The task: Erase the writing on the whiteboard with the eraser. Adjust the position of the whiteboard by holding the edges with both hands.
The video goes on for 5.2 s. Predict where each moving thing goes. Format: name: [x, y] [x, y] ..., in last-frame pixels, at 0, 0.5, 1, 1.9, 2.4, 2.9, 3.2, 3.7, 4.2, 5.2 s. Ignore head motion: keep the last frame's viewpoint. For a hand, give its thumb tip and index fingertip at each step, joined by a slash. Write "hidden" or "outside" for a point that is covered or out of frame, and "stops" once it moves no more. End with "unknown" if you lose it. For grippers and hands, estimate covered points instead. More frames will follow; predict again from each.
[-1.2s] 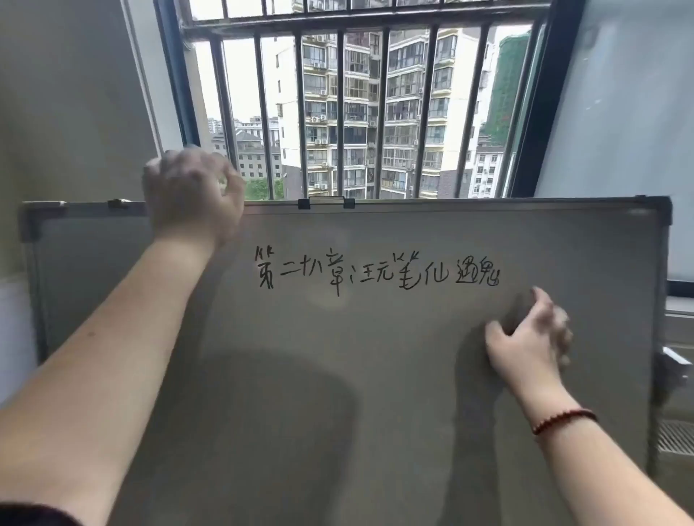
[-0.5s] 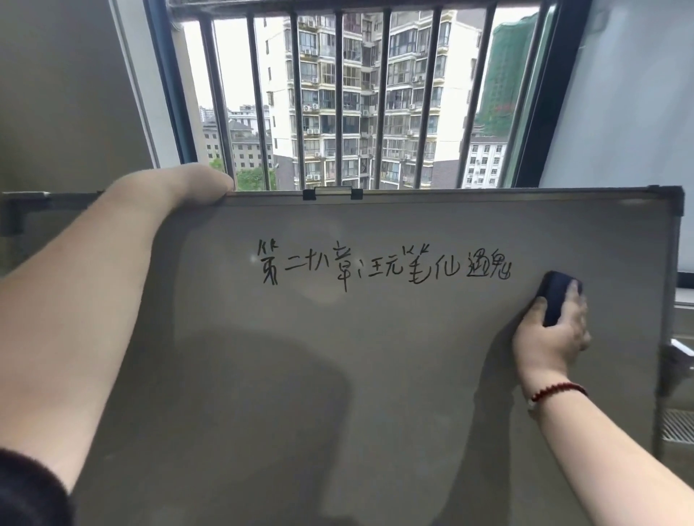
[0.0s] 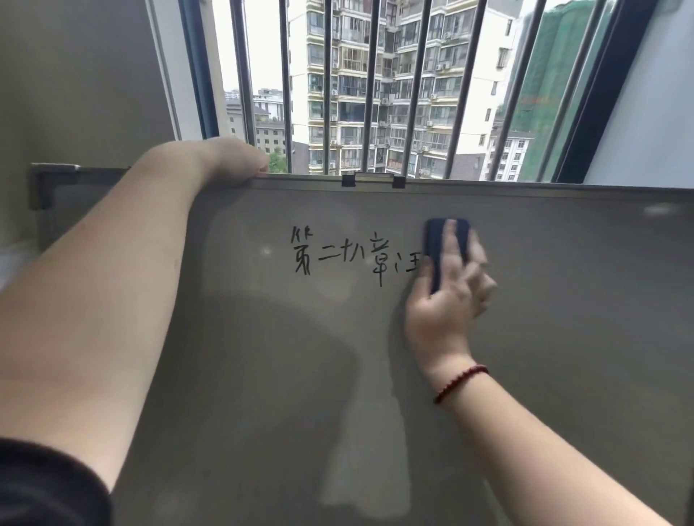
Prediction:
dark blue whiteboard eraser: [447, 254] [339, 232] [255, 392] [443, 333] stops
large framed whiteboard: [371, 385] [371, 385] [371, 385] [371, 385] [367, 385] [376, 375] [434, 372] [540, 356] [504, 342] [496, 360]
left hand: [253, 169]/[257, 189] [272, 175]/[252, 182] [262, 168]/[250, 180] [306, 166]/[257, 203] [269, 256]/[248, 194] [286, 261]/[261, 180] [353, 252]/[335, 178] [465, 232]/[459, 161] [439, 225]/[429, 159] [416, 172]/[402, 160]
right hand: [424, 257]/[448, 221] [321, 256]/[329, 210] [273, 404]/[236, 389] [464, 280]/[440, 231] [438, 237]/[423, 160] [468, 214]/[475, 178] [522, 214]/[535, 180] [633, 211]/[650, 189] [592, 202]/[603, 184] [617, 269]/[641, 217]

